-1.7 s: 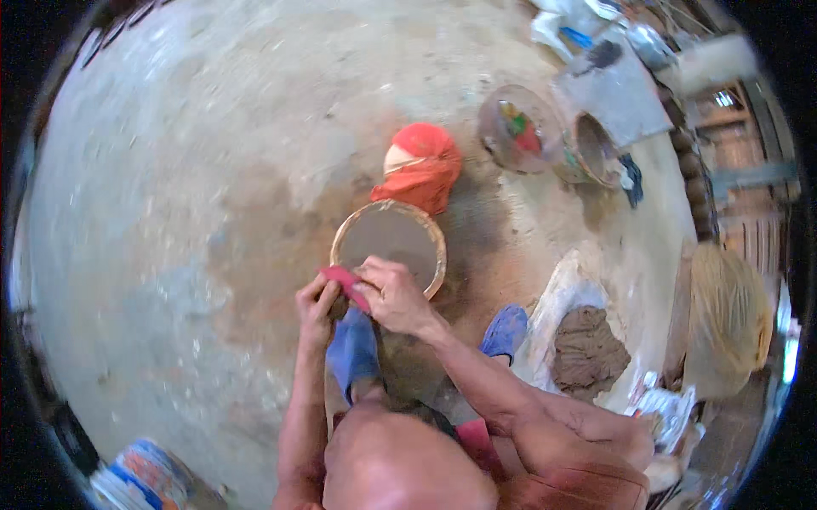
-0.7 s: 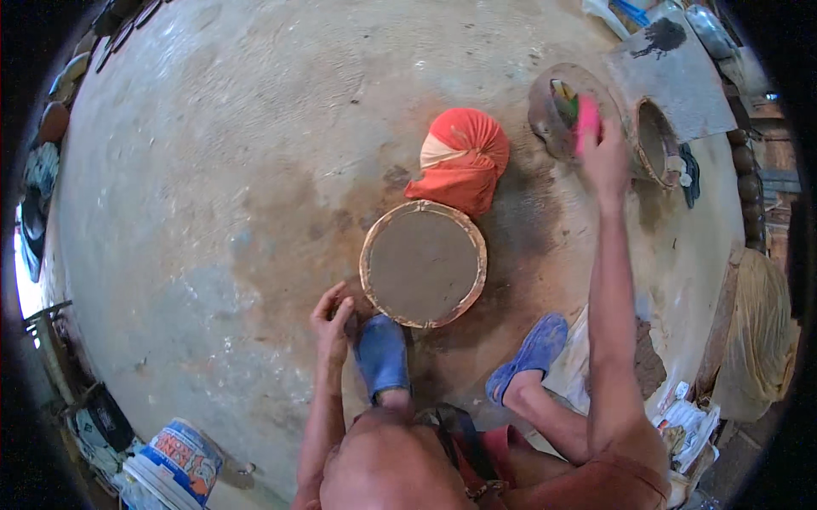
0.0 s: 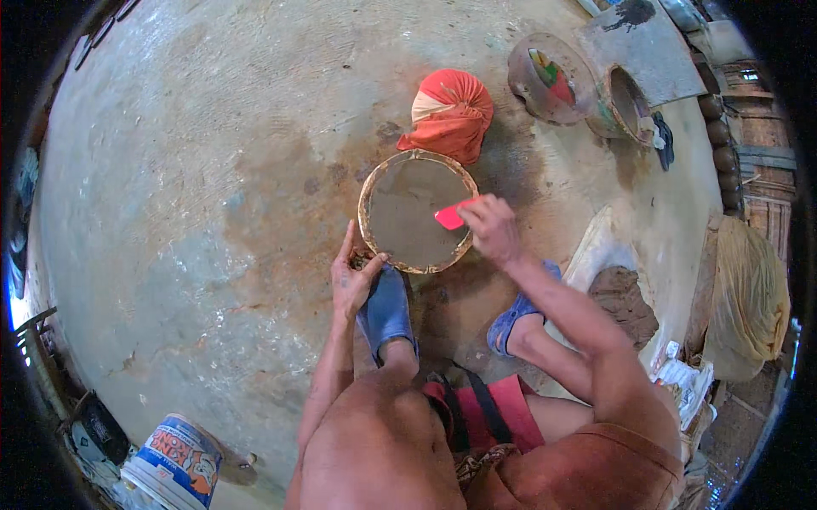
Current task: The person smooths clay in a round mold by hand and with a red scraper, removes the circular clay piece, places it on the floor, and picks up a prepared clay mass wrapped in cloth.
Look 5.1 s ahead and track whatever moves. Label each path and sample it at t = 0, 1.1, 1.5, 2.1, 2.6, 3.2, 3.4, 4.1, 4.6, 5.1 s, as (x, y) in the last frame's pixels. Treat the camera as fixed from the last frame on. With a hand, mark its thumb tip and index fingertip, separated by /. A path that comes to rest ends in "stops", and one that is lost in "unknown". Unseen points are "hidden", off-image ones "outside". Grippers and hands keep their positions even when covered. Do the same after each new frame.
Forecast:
red plastic scraper: (454, 214) (426, 153) (380, 219) (397, 229) (397, 167) (411, 172) stops
small lump of clay: (359, 261) hidden hidden hidden hidden (357, 263) (332, 219) (327, 182) (324, 150) (352, 123)
left hand: (382, 256)/(351, 222) (377, 245)/(362, 217) (388, 241)/(370, 210) (391, 244)/(361, 208) (391, 246)/(371, 204) (373, 238)/(373, 200) (343, 201)/(348, 170) (306, 20)/outside (329, 129)/(330, 100) (367, 115)/(369, 90)
right hand: (469, 224)/(458, 213) (429, 174)/(431, 167) (409, 212)/(392, 203) (424, 221)/(399, 219) (423, 170)/(401, 160) (495, 87)/(477, 47) unknown

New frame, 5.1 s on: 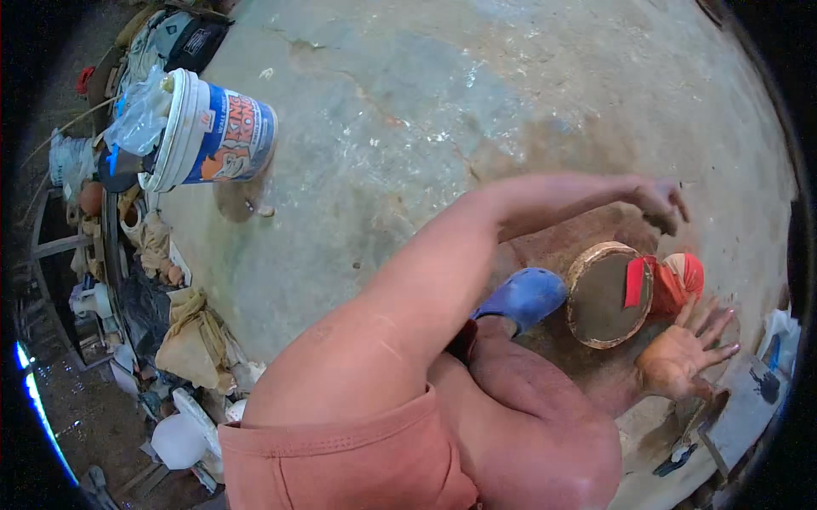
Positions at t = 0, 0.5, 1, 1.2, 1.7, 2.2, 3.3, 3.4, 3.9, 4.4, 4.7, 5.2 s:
red plastic scraper: (634, 282) (634, 282) (634, 282) (634, 282) (634, 282) (630, 269) (616, 330) (635, 290) (594, 324) (586, 313) (638, 275) (612, 316)
small lump of clay: (663, 223) (719, 175) (748, 181) (745, 189) (580, 215) hidden (556, 281) hidden hidden hidden hidden hidden
left hand: (676, 237)/(685, 226) (734, 185)/(736, 173) (764, 203)/(766, 188) (759, 225)/(766, 203) (603, 217)/(619, 204) (556, 311)/(552, 294) (558, 296)/(583, 246) (553, 300)/(582, 248) stops
right hand: (717, 397)/(743, 342) (667, 335)/(671, 314) (672, 335)/(679, 312) (667, 333)/(675, 309) (643, 328)/(652, 325) (620, 286)/(633, 277) (619, 339)/(622, 327) (634, 309)/(639, 295) (602, 337)/(606, 322) (594, 328)/(596, 315) (634, 297)/(638, 285) (612, 329)/(617, 317)

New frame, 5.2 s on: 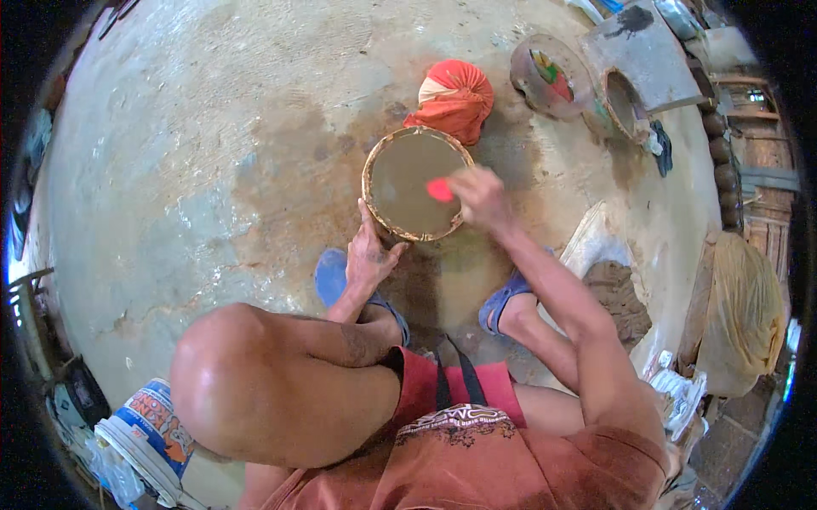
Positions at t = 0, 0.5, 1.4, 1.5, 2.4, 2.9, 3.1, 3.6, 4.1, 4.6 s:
red plastic scraper: (442, 190) (424, 218) (384, 223) (430, 232) (480, 214) (507, 204) stops
round clay-filled mold: (417, 184) (417, 184) (417, 184) (417, 184) (417, 184) (417, 184) (417, 184) (417, 184) (419, 191) (435, 185)
left hand: (401, 248)/(356, 200) (401, 250)/(359, 201) (384, 238)/(341, 198) (378, 235)/(339, 195) (356, 195)/(358, 185) (449, 112)/(461, 76) (361, 129)/(363, 118) (362, 139)/(363, 135) (419, 147)/(406, 139) (431, 139)/(427, 139)
right hand: (459, 193)/(448, 183) (439, 234)/(435, 222) (408, 223)/(396, 216) (452, 237)/(439, 231) (482, 213)/(490, 191) (680, 244)/(701, 205) (761, 317)/(779, 305) (554, 232)/(563, 220) (454, 154)/(454, 160) (481, 150)/(473, 154)

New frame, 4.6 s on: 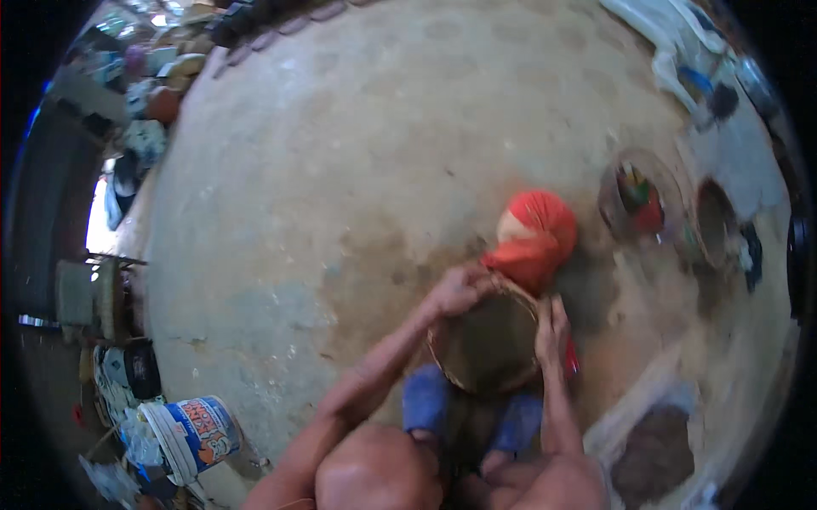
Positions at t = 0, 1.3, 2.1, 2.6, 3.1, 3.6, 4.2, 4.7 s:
round clay-filled mold: (488, 335) (489, 339) (489, 339) (491, 339) (490, 337) (485, 337) (485, 337) (459, 316)
left hand: (495, 284)/(494, 279) (494, 289)/(498, 286) (495, 292)/(499, 288) (498, 290)/(502, 285) (506, 304)/(510, 288) (504, 310)/(508, 290) (513, 298)/(502, 293) (436, 267)/(442, 270)
right hand: (543, 298)/(539, 297) (526, 296)/(525, 309) (530, 295)/(526, 311) (531, 296)/(527, 312) (531, 293)/(526, 306) (531, 296)/(527, 311) (528, 286)/(520, 295) (521, 298)/(508, 296)

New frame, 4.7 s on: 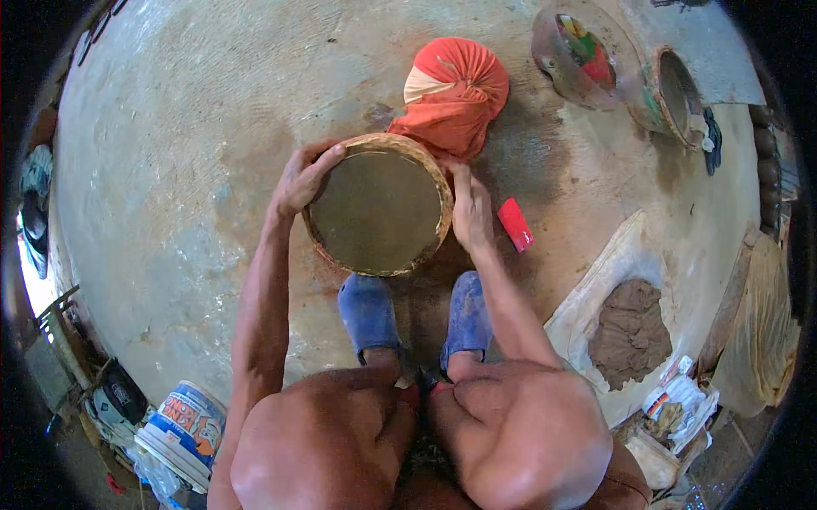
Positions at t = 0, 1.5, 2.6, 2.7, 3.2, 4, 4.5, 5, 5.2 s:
left hand: (339, 147)/(349, 149) (135, 475)/(179, 459) unknown

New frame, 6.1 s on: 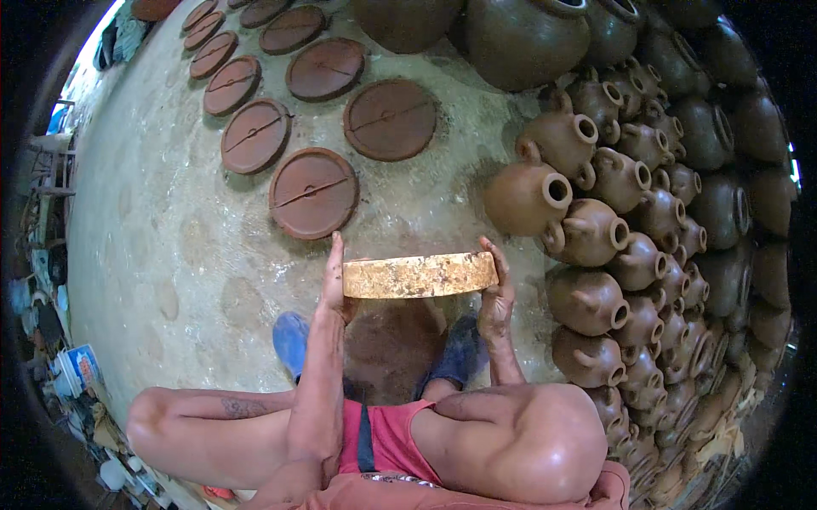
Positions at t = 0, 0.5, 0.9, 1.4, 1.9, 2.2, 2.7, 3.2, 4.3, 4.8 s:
round clay-filled mold: (419, 275) (423, 237) stops
left hand: (327, 235)/(372, 257) (347, 239)/(384, 244) (356, 238)/(377, 246) (354, 233)/(364, 238) (364, 235)/(372, 247) (366, 237)/(372, 244) (382, 249)/(376, 259) (380, 250)/(375, 259) (376, 249)/(372, 256) (378, 251)/(369, 255)
right hand: (495, 287)/(487, 243) (486, 207)/(486, 195) (486, 195)/(486, 191) (485, 208)/(488, 203) (479, 215)/(485, 205) (474, 221)/(484, 206) (469, 235)/(482, 233) stops

